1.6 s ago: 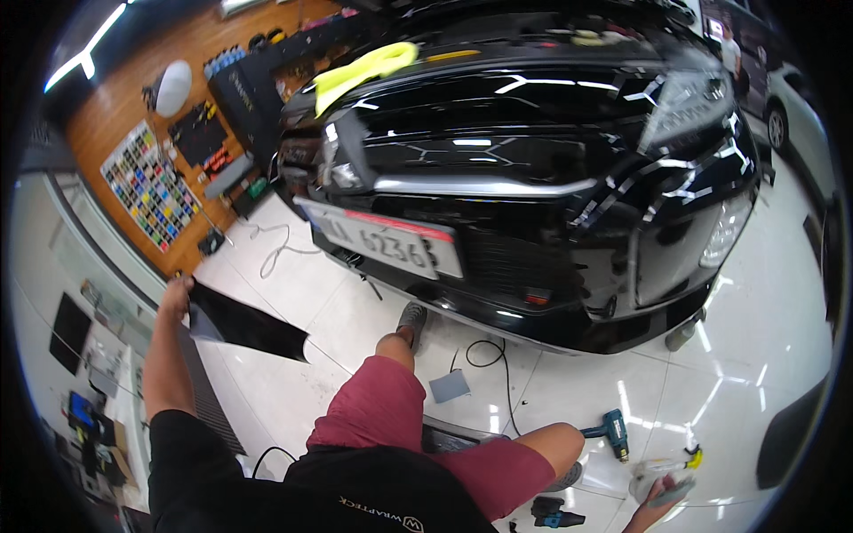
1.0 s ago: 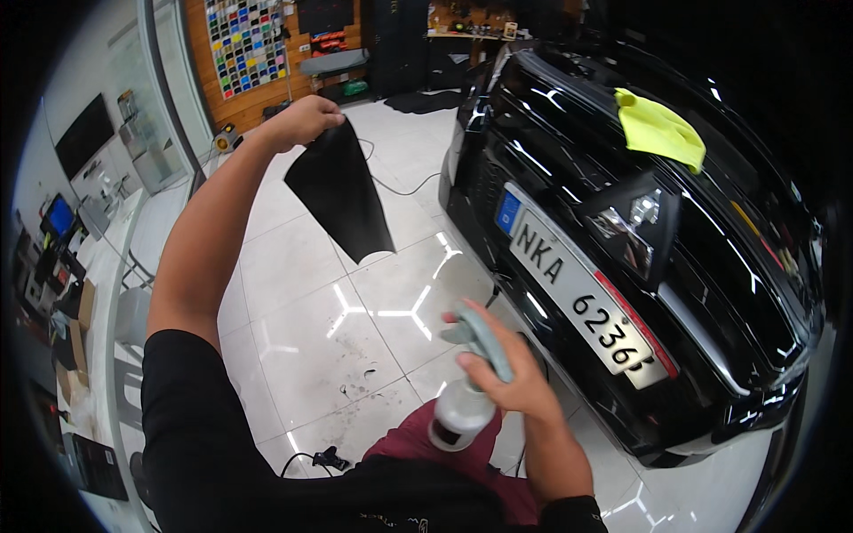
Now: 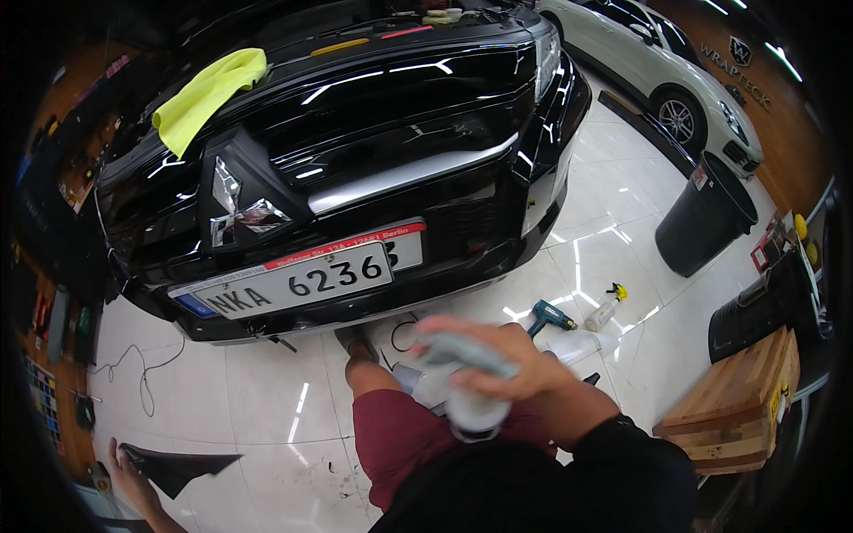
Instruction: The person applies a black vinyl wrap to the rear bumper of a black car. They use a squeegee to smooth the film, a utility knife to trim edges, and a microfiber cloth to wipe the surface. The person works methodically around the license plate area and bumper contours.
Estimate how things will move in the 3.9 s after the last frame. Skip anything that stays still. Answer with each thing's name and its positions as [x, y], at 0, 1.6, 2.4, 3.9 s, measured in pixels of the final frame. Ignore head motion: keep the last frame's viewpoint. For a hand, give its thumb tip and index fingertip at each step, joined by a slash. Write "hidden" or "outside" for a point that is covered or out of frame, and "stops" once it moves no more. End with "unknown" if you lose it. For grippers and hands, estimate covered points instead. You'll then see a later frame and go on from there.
black vinyl wrap sheet: [173, 469] [522, 295] [468, 319] [443, 224]
spray bottle with grey trigger: [476, 389] [625, 368] stops
left hand: [120, 451]/[114, 439] [456, 272]/[456, 233] [451, 364]/[436, 309] [292, 273]/[284, 268]
right hand: [461, 386]/[424, 328] [619, 308]/[622, 297] [490, 306]/[496, 286] [552, 161]/[559, 173]

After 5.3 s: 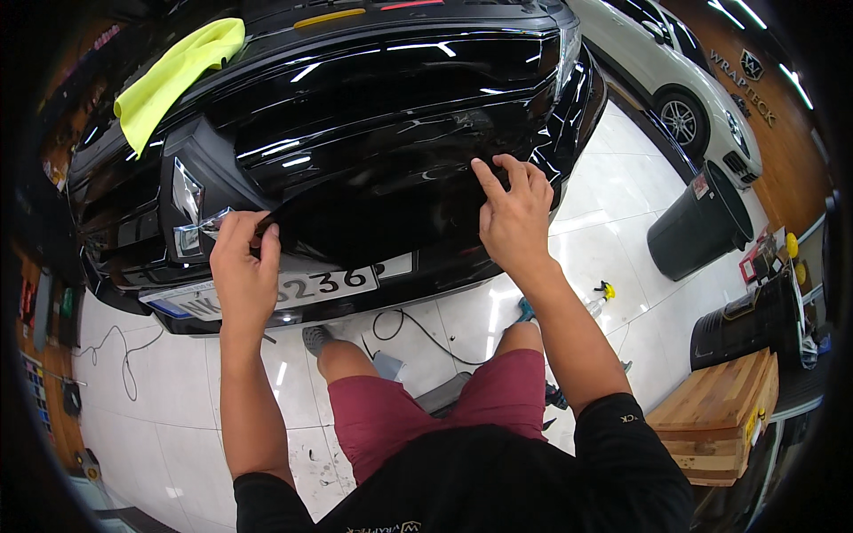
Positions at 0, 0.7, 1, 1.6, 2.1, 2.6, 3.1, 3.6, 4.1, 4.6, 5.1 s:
black vinyl wrap sheet: [380, 213] [402, 203] [398, 206] [392, 187] [415, 207] [416, 224] [415, 233] [416, 239] [439, 254] [392, 213] [360, 225]
red squeegee with blue edge: [411, 4] [411, 4] [411, 4] [562, 135] [476, 192] [465, 194] [460, 197] [449, 210] [442, 202] [433, 193] [389, 202]
left hand: [272, 229]/[270, 217] [288, 256]/[288, 243] [286, 249]/[286, 235] [295, 246]/[284, 206] [373, 194]/[376, 183] [450, 168]/[457, 155] [474, 159]/[471, 142] [496, 152]/[498, 142] [525, 178]/[516, 165] [285, 240]/[278, 224] [272, 204]/[261, 183]
right hand: [492, 200]/[479, 162] [407, 30]/[400, 5] [417, 2]/outside [555, 146]/[558, 121] [493, 206]/[484, 182] [480, 210]/[471, 182] [476, 210]/[469, 183] [474, 213]/[465, 187] [468, 219]/[462, 191] [454, 206]/[443, 176] [419, 204]/[398, 184]

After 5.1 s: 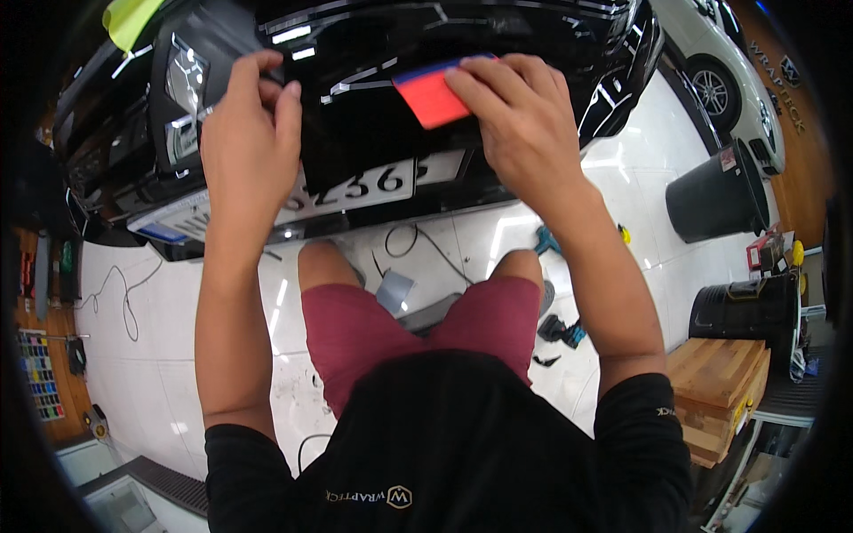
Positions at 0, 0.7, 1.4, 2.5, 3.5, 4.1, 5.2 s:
black vinyl wrap sheet: [407, 113] [410, 119] [457, 71] [441, 103] [454, 112] [512, 117] [453, 104]
red squeegee with blue edge: [443, 91] [364, 100] [362, 83] [583, 65] [545, 55] hidden [560, 40]
left hand: [292, 85]/[279, 62] [317, 126]/[300, 104] [316, 161]/[300, 134] [392, 158]/[400, 140] [433, 147]/[451, 143] [415, 24]/[463, 28] [449, 137]/[469, 139]
right hand: [482, 95]/[463, 67] [401, 103]/[380, 72] [384, 122]/[389, 105] [584, 72]/[591, 57] [554, 62]/[558, 43] [559, 37]/[554, 19] [566, 51]/[561, 34]

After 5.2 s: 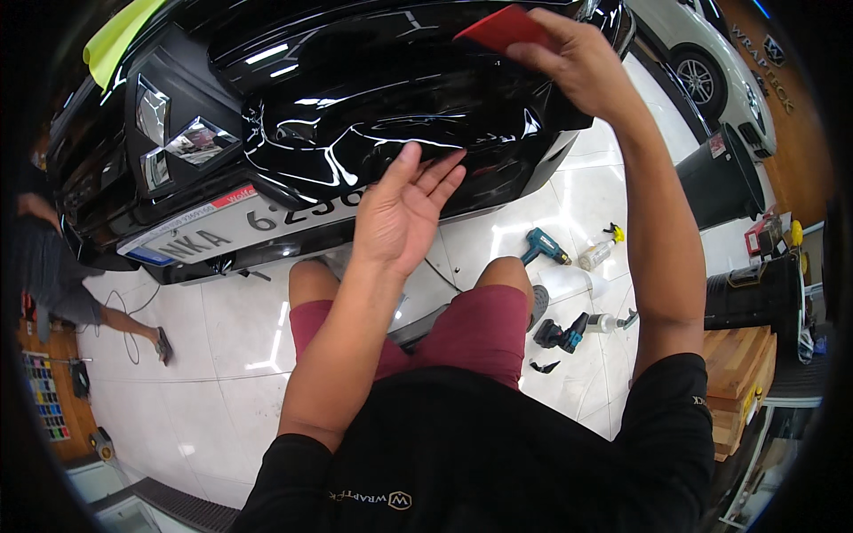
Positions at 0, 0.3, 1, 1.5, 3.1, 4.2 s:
black vinyl wrap sheet: [400, 113] [395, 122] [374, 134] [348, 154] [434, 82] [453, 77]
red squeegee with blue edge: [504, 33] [459, 60] [356, 96] [297, 121] [469, 90] [502, 117]
left hand: [400, 146]/[420, 147] [420, 150]/[435, 143] [335, 170]/[332, 147] [301, 188]/[314, 176] [557, 44]/[553, 43] [569, 50]/[571, 44]
right hand: [510, 43]/[506, 27] [476, 71]/[471, 52] [385, 99]/[390, 84] [327, 115]/[328, 103] [468, 121]/[472, 79] [499, 119]/[500, 116]

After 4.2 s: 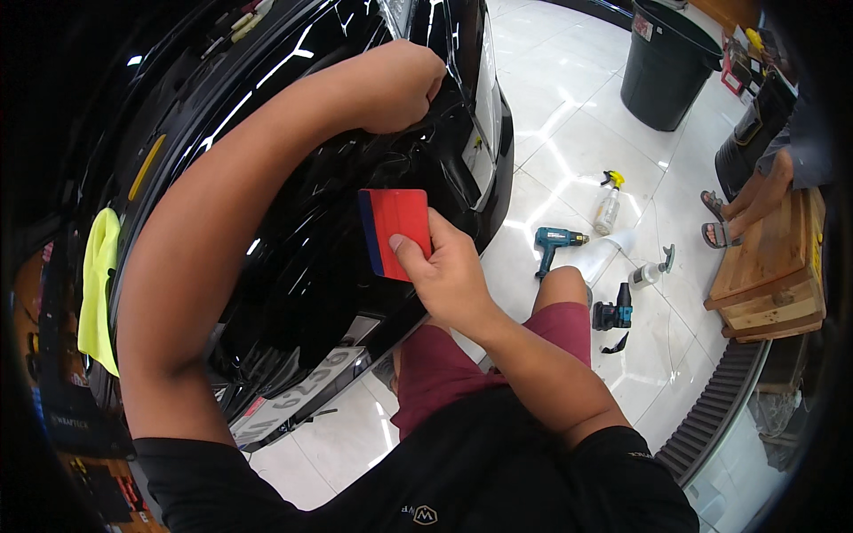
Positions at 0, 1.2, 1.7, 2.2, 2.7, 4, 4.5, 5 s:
black vinyl wrap sheet: [333, 227] [329, 242] [340, 233] [321, 236] [305, 281] [331, 266] [347, 242] [337, 235]
red squeegee with blue edge: [395, 233] [407, 232] [455, 253] [383, 289] [395, 156] [100, 299] stops
silver utility knife: hidden hidden hidden hidden [106, 217] [288, 58] [492, 177] [509, 229]
left hand: [414, 106]/[413, 94] [386, 118]/[378, 104] [385, 121]/[382, 107] [362, 143]/[364, 124] [383, 155]/[372, 110] [429, 305]/[439, 272] [448, 205]/[471, 203] [401, 120]/[418, 94]
right hand: [391, 241]/[395, 231] [407, 226]/[407, 193] [451, 202]/[458, 197] [402, 228]/[410, 218] [464, 57]/[462, 69] [361, 73]/[364, 96] [518, 202]/[509, 216] [524, 264]/[505, 269]

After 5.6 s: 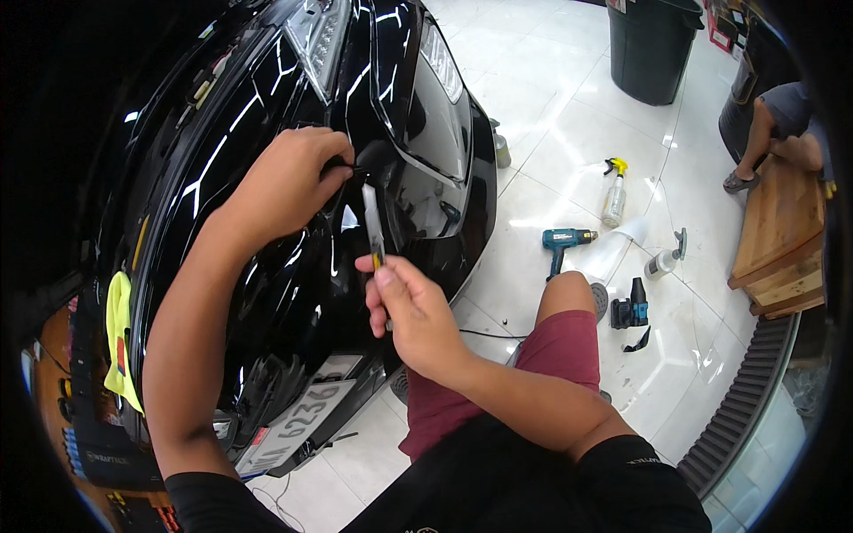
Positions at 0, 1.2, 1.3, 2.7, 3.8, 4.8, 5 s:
black vinyl wrap sheet: [304, 280] [298, 282] [297, 283] [303, 294] [300, 279] [281, 318] [281, 318]
silver utility knife: [376, 240] [347, 263] [347, 265] [484, 304] [584, 47] [90, 227] [95, 315]
left hand: [339, 175]/[340, 163] [347, 166]/[355, 155] [347, 166]/[354, 155] [350, 160]/[352, 150] [326, 176]/[336, 154] [103, 254]/[128, 236] [101, 339]/[104, 331]
right hand: [379, 272]/[359, 273] [335, 260]/[327, 266] [336, 262]/[328, 267] [473, 305]/[458, 315] [569, 80]/[568, 76] [107, 250]/[107, 226] [103, 319]/[107, 295]

